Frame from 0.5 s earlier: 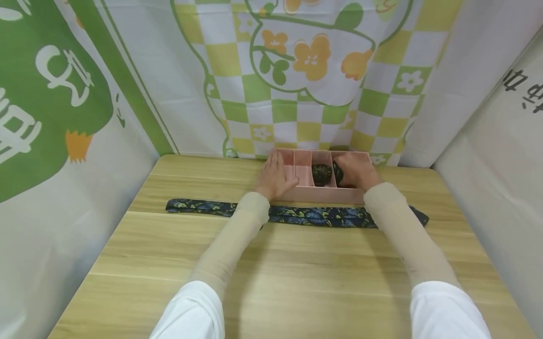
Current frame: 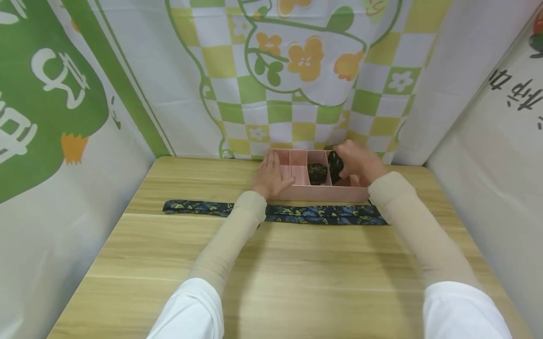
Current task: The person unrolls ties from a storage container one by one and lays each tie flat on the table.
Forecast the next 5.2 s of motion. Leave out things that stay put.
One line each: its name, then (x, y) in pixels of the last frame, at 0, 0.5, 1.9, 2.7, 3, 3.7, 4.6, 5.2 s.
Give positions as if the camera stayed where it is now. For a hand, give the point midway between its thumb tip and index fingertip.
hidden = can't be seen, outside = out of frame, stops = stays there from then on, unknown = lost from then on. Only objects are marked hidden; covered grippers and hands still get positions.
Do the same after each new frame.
black tie with pale floral pattern: (335, 166) (340, 155) (316, 223) (301, 240) (301, 240) (310, 241) stops
right hand: (330, 167) (339, 157) (313, 210) (303, 235) (305, 235) (324, 232) (309, 224) (302, 234)

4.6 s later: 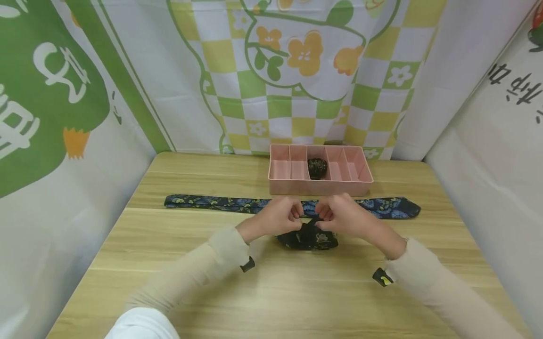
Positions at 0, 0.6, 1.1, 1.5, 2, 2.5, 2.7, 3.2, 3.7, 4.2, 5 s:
black tie with pale floral pattern: (309, 237) (308, 238) (310, 236) (315, 236) (322, 236) (327, 236) (326, 236) (311, 238) stops
left hand: (294, 217) (293, 235) (294, 236) (294, 236) (294, 235) (294, 235) (292, 236) (278, 238) (276, 238) (276, 238) (271, 239)
right hand: (308, 218) (301, 228) (308, 228) (320, 227) (337, 226) (344, 223) (339, 223) (324, 230) (331, 229) (346, 227) (351, 226)

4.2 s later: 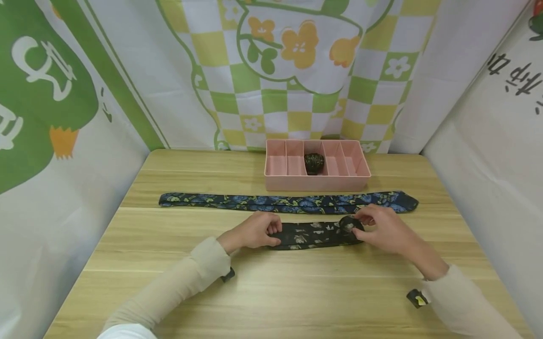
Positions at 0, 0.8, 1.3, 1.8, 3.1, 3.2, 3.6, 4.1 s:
black tie with pale floral pattern: (314, 234) (312, 234) (303, 235) (300, 235) (291, 236) stops
left hand: (273, 236) (268, 236) (256, 237) (249, 237) (234, 238) (233, 238) (230, 237) (242, 237)
right hand: (344, 223) (348, 222) (337, 223) (342, 222) (339, 223) (342, 222) (344, 220) (330, 223)

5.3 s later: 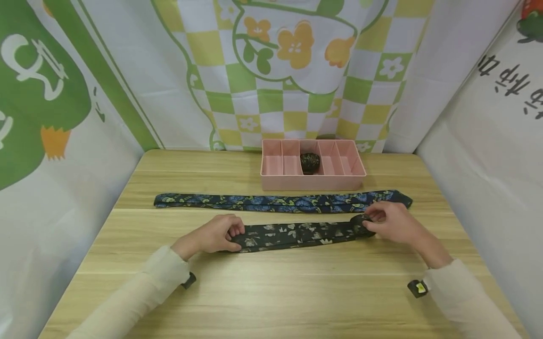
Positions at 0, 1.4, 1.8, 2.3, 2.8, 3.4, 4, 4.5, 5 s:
black tie with pale floral pattern: (294, 234) (285, 236) (285, 236) (284, 236) (288, 236) (289, 235) (282, 236) stops
left hand: (236, 239) (215, 239) stops
right hand: (354, 218) (348, 221) (343, 218) (338, 221) (355, 220) (359, 216) (350, 220) (361, 220) (351, 220)

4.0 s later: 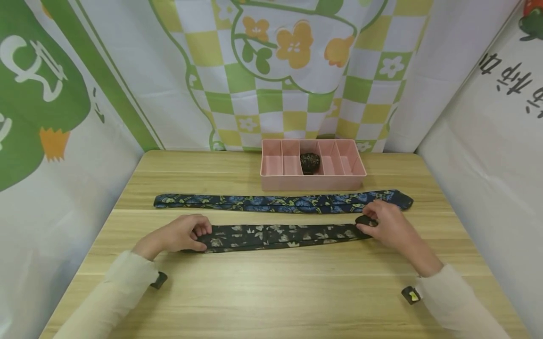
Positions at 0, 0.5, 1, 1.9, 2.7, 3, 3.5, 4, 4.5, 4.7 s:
left hand: (204, 239) (201, 239) (200, 239) (192, 237) (189, 236) (185, 235) (186, 235) (181, 233) stops
right hand: (350, 220) (361, 220) (351, 221) (368, 218) (369, 219) (377, 218) (369, 216) (379, 215) (394, 215) (395, 217)

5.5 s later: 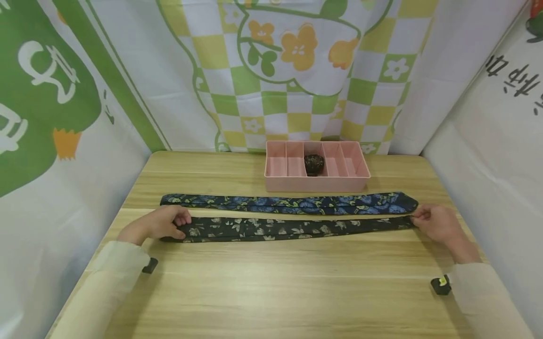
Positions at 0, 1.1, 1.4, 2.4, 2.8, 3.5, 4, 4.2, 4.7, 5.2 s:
dark brown patterned tie: (314, 165) (314, 165) (314, 165) (308, 167) (308, 166) (308, 156) (311, 147) (314, 145) (320, 154) (322, 188)
left hand: (184, 230) (266, 152) (271, 151) stops
right hand: (402, 218) (315, 157) (307, 165) (298, 169) (298, 166) (301, 158) (307, 148) (310, 144) (317, 155) (321, 190)

